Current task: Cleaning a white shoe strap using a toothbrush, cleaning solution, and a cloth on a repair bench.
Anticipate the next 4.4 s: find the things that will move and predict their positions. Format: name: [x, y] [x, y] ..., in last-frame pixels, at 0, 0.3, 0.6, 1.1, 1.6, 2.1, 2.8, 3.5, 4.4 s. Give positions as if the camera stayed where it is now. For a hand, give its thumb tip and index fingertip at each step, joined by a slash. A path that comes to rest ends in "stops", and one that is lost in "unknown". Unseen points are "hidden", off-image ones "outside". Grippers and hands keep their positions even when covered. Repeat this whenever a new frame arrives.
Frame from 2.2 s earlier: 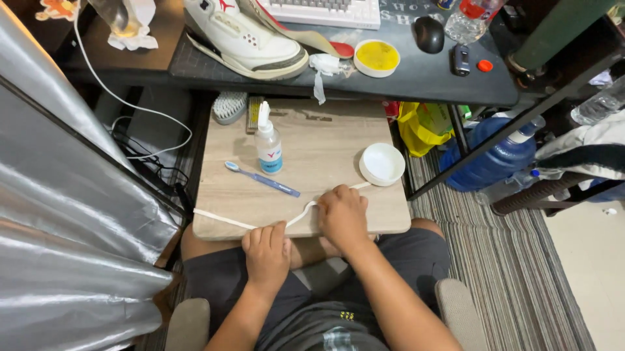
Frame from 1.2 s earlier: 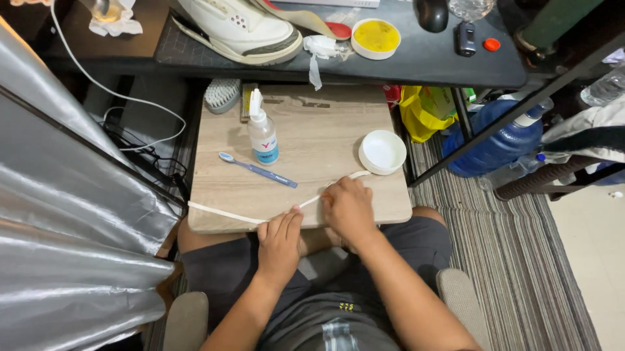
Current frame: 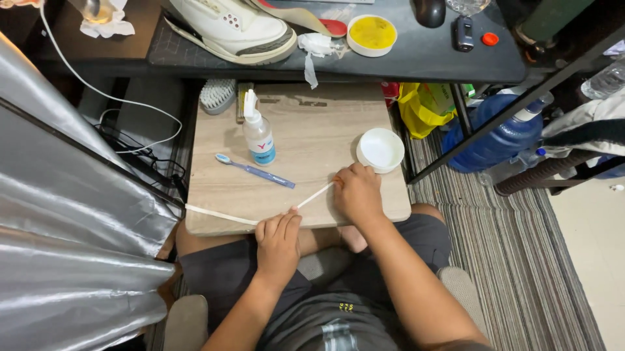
white shoelace: [307, 201] [301, 205] [302, 204] [304, 201] [296, 207] [298, 205] [294, 174] [288, 203] [284, 204]
orange cloth: [338, 180] [336, 182] [333, 183] [330, 186] [368, 208] [365, 204] [316, 154] [351, 234] hidden
left hand: [295, 225]/[302, 217] [295, 225]/[301, 219] [296, 224]/[300, 219] [297, 227]/[301, 216] [265, 239]/[268, 214] [262, 229]/[266, 211] [272, 192]/[272, 163] [249, 225]/[249, 203] [249, 223]/[248, 215]
right hand: [337, 186]/[338, 182] [312, 200]/[311, 197] [314, 200]/[315, 196] [330, 189]/[332, 183] [365, 215]/[378, 205] [365, 221]/[366, 208] [315, 169]/[310, 164] [357, 238]/[351, 232] [351, 198]/[340, 188]

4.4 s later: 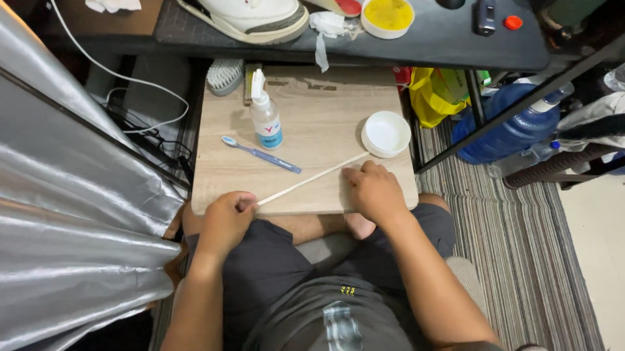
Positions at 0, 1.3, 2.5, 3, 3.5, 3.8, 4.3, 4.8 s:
white shoelace: [289, 189] [287, 197] [302, 195] [310, 193] [321, 184] [316, 187] [310, 193] [308, 194]
orange cloth: hidden [310, 196] [320, 196] [324, 193] [307, 197] [331, 183] [326, 184] [321, 185]
left hand: [254, 206]/[253, 199] [271, 209]/[257, 212] [291, 194]/[275, 195] [301, 196]/[293, 202] [300, 199]/[288, 210] stops
right hand: [356, 185]/[346, 175] [306, 188]/[304, 178] [321, 190]/[323, 185] [319, 214]/[323, 188] [312, 202]/[313, 198] [333, 187]/[335, 181] [320, 192]/[321, 185] [322, 191]/[324, 184]

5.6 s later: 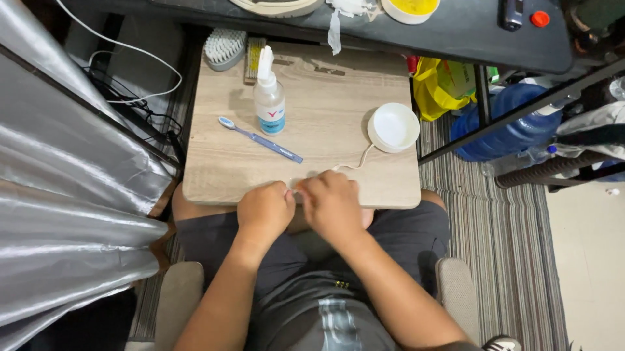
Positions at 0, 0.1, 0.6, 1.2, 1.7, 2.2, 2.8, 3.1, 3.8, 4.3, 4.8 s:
white shoelace: [296, 192] [331, 171] [312, 182] [315, 181] [295, 191] [318, 179] [314, 180] [309, 181] [313, 179] [326, 190] [329, 183]
orange cloth: hidden hidden hidden [342, 169] hidden hidden [339, 163] [340, 163] [340, 162] [337, 182] [348, 172]
left hand: [291, 195]/[283, 201] [291, 195]/[282, 203] [290, 195]/[283, 203] [291, 197]/[282, 204] [288, 196]/[281, 203] [290, 197]/[282, 203] [289, 197]/[281, 203] [290, 196]/[281, 203] [289, 198]/[281, 206] [314, 195]/[304, 197] [313, 197]/[305, 210]
right hand: [303, 193]/[303, 188] [297, 195]/[298, 190] [336, 175]/[338, 169] [343, 171]/[346, 167] [302, 190]/[305, 185] [352, 167]/[355, 163] [339, 167]/[343, 163] [326, 173]/[329, 171] [339, 165]/[343, 161] [336, 189]/[339, 182] [347, 174]/[351, 170]

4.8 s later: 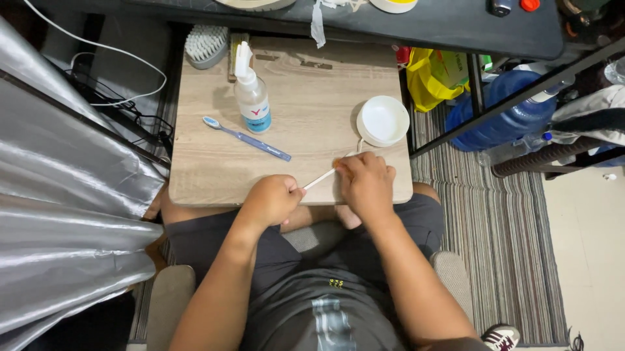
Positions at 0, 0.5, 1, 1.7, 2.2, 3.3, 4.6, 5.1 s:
white shoelace: [319, 179] [317, 178] [320, 177] [322, 171] [304, 190] [315, 181] [317, 180] [325, 174]
orange cloth: [339, 168] [334, 164] [338, 160] [322, 173] [309, 182] [334, 169] [339, 161] [376, 179]
right hand: [338, 170]/[342, 165] [336, 168]/[335, 164] [339, 160]/[341, 156] [345, 162]/[349, 160] [308, 186]/[312, 183] [333, 172]/[337, 168] [336, 162]/[337, 160] [376, 185]/[383, 163]

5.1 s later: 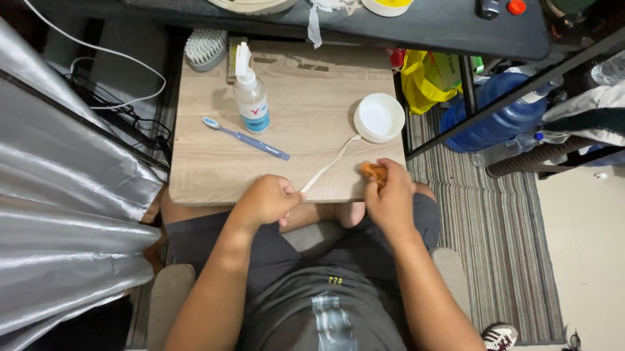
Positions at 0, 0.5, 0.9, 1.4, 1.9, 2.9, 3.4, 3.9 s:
white shoelace: [323, 171] [311, 182] [310, 171] [303, 176] [301, 180] [288, 179] [324, 185] [335, 174]
orange cloth: [373, 174] [397, 185] stops
left hand: [301, 198]/[295, 206] [296, 198]/[297, 199] [287, 196]/[287, 193] [264, 200]/[267, 202] [241, 196]/[243, 198] [223, 191]/[218, 193] [284, 188]/[289, 185] [336, 185]/[330, 176]
right hand: [373, 182]/[379, 161] [328, 174]/[319, 168] [334, 160]/[333, 160] [339, 156]/[336, 159] [358, 162]/[355, 167] [356, 175]/[353, 179] [360, 175]/[350, 174] [353, 172]/[344, 171]

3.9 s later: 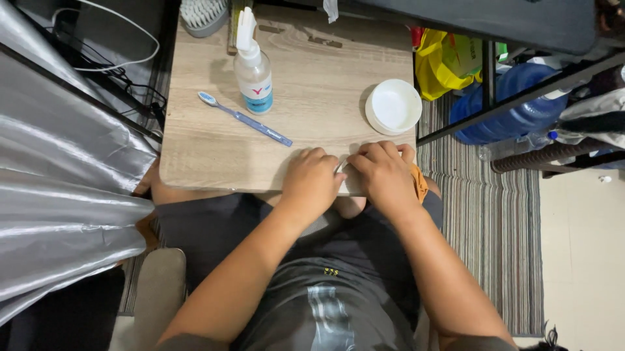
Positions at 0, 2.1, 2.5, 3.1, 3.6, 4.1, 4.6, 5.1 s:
white shoelace: [342, 166] [400, 176] [342, 177] [335, 169] [317, 168] [329, 178] [352, 174] [349, 176]
orange cloth: [419, 183] [419, 183] [419, 183] [453, 237] [326, 110] stops
left hand: [341, 177]/[335, 167] [228, 160]/[226, 158] [227, 164]/[224, 167] [229, 158]/[227, 159] [230, 165]/[229, 165] [256, 174]/[254, 172] [269, 177]/[268, 175] [269, 180]/[268, 181]

